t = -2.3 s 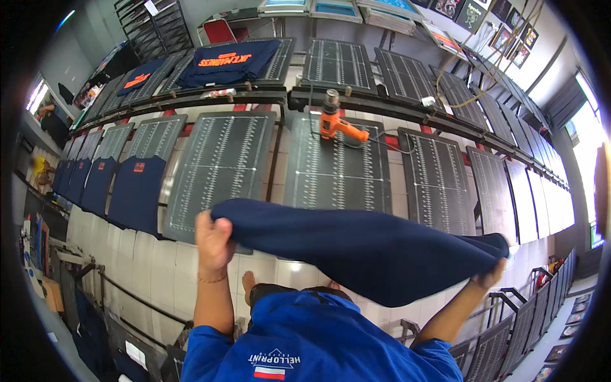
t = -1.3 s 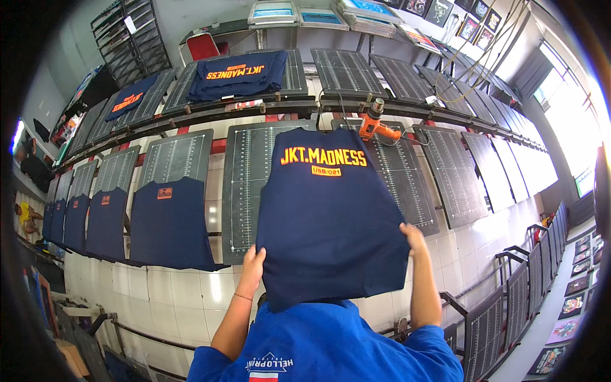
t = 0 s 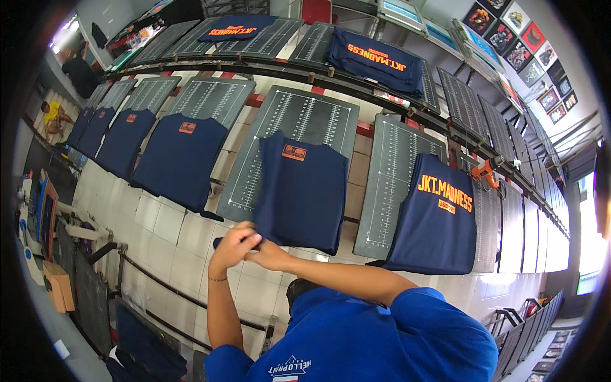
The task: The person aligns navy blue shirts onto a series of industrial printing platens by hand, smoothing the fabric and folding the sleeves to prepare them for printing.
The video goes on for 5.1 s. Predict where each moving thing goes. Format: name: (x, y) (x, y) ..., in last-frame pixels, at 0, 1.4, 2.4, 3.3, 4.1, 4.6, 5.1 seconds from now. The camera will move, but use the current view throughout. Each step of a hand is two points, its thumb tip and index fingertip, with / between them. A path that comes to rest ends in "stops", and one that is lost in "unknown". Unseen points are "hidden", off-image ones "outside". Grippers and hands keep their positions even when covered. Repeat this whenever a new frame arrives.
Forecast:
navy printed sleeveless shirt: (299, 196) (473, 255) (436, 229) (434, 222) (357, 165) (330, 199) (331, 182)
left hand: (258, 237)/(256, 241) (468, 188)/(467, 186) (392, 245)/(386, 240) (400, 250)/(392, 247) (264, 50)/(278, 51) (241, 192)/(247, 187) (213, 221)/(213, 220)
right hand: (245, 248)/(249, 245) (536, 241)/(530, 232) (474, 267)/(471, 264) (466, 275)/(460, 272) (505, 180)/(497, 175) (410, 236)/(407, 234) (385, 273)/(390, 273)

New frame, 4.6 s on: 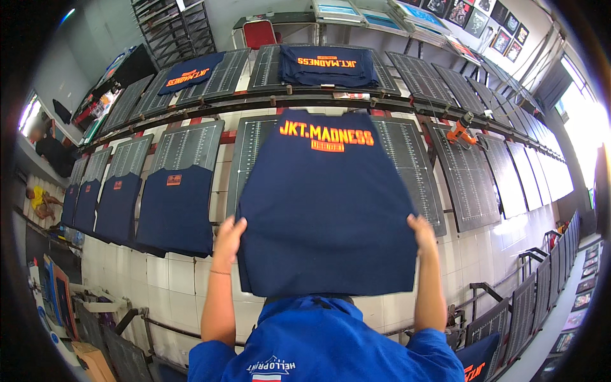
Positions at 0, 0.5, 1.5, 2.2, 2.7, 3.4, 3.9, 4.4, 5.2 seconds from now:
navy printed sleeveless shirt: (327, 205) (323, 190) (323, 190) (323, 190) (323, 190) hidden hidden hidden hidden
navy printed sleeveless shirt: (176, 210) (176, 210) (170, 208) (310, 251) (335, 138) (327, 205) (311, 190) stops
navy printed sleeveless shirt: (117, 207) (117, 207) (117, 207) (117, 207) (117, 207) (117, 207) (117, 207) (118, 210) (91, 223)
left hand: (245, 221)/(249, 215) (225, 258)/(225, 257) (166, 229)/(178, 233) (194, 205)/(221, 200) (230, 66)/(228, 61) (260, 245)/(255, 238) (246, 256)/(245, 259) (151, 247)/(148, 250) (77, 219)/(84, 209)
right hand: (409, 215)/(406, 214) (399, 258)/(404, 256) (150, 233)/(154, 233) (474, 249)/(474, 216) (452, 108)/(444, 104) (401, 229)/(398, 227) (397, 245)/(400, 248) (217, 211)/(219, 205) (90, 225)/(91, 216)

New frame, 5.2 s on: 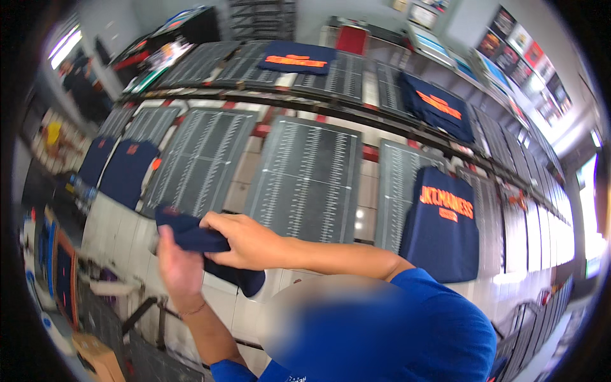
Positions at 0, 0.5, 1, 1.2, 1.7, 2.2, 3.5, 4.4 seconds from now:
navy printed sleeveless shirt: (205, 246) (436, 228) (486, 174) (521, 174) (476, 245) (454, 240) (428, 240) (238, 101)
left hand: (159, 230)/(173, 210) (438, 95)/(455, 73) (459, 77)/(454, 73) (512, 112)/(503, 101) (414, 271)/(409, 265) (388, 293)/(385, 294) (329, 155)/(335, 154) (110, 77)/(120, 73)
right hand: (211, 253)/(213, 236) (496, 247)/(496, 234) (562, 184)/(563, 173) (574, 215)/(575, 206) (492, 283)/(489, 282) (466, 298)/(467, 297) (532, 237)/(523, 235) (389, 85)/(375, 90)

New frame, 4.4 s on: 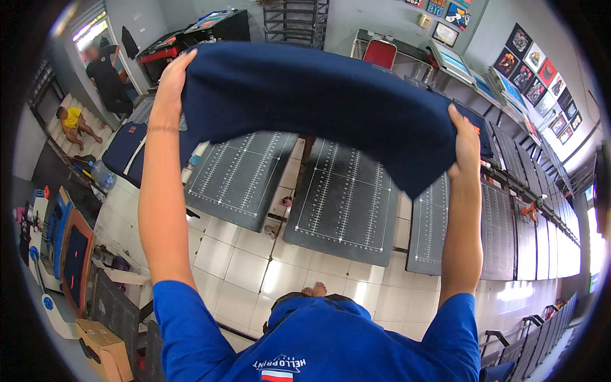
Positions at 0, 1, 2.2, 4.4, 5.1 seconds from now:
navy printed sleeveless shirt: (320, 100) (267, 173) (267, 173) hidden hidden
navy printed sleeveless shirt: hidden (156, 158) (149, 72) (309, 180) (305, 177)
left hand: (193, 50)/(203, 49) (183, 209)/(178, 207) (111, 53)/(125, 51) (287, 127)/(283, 123) (297, 139)/(299, 130)
right hand: (452, 106)/(440, 108) (247, 187)/(254, 187) (225, 105)/(222, 83) (362, 155)/(370, 155) (338, 148)/(345, 139)

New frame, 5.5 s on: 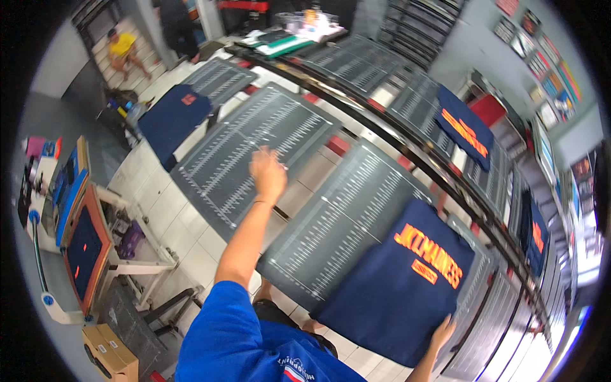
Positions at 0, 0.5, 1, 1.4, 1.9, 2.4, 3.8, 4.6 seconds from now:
navy printed sleeveless shirt: (174, 119) (169, 127) (167, 124) (251, 170) (490, 339) (498, 260) (440, 291) (400, 302)
left hand: (282, 166)/(275, 153) (166, 178)/(164, 176) (143, 64)/(156, 61) (189, 99)/(227, 78) unknown
right hand: (448, 317)/(455, 317) (435, 292)/(447, 293) (161, 178)/(183, 121) (260, 220)/(277, 191) (469, 377)/(506, 359) (553, 277)/(553, 274) (493, 300)/(492, 289) (426, 350)/(424, 345)

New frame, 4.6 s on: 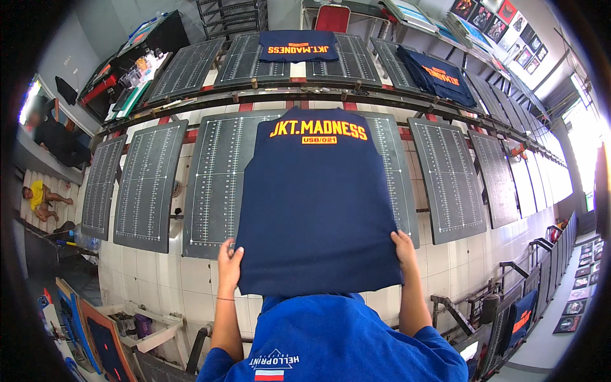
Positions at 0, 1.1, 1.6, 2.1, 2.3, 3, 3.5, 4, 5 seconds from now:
navy printed sleeveless shirt: (318, 205) (321, 194) (317, 193) (314, 193) (315, 188) stops
navy printed sleeveless shirt: (298, 47) (298, 47) (298, 47) (298, 47) (298, 47) (298, 48) (312, 18) (452, 75) (445, 230)
left hand: (241, 249)/(234, 237) (282, 141)/(274, 142) (286, 130)/(287, 128) (252, 115)/(247, 114) (288, 145)/(287, 130) (289, 134)/(279, 127) (280, 123)/(273, 116) outside (430, 200)/(430, 192)
right hand: (392, 233)/(390, 231) (364, 149)/(375, 148) (362, 129)/(369, 125) (361, 126)/(367, 122) (342, 137)/(342, 124) (297, 57)/(296, 62) outside/(328, 1) unknown

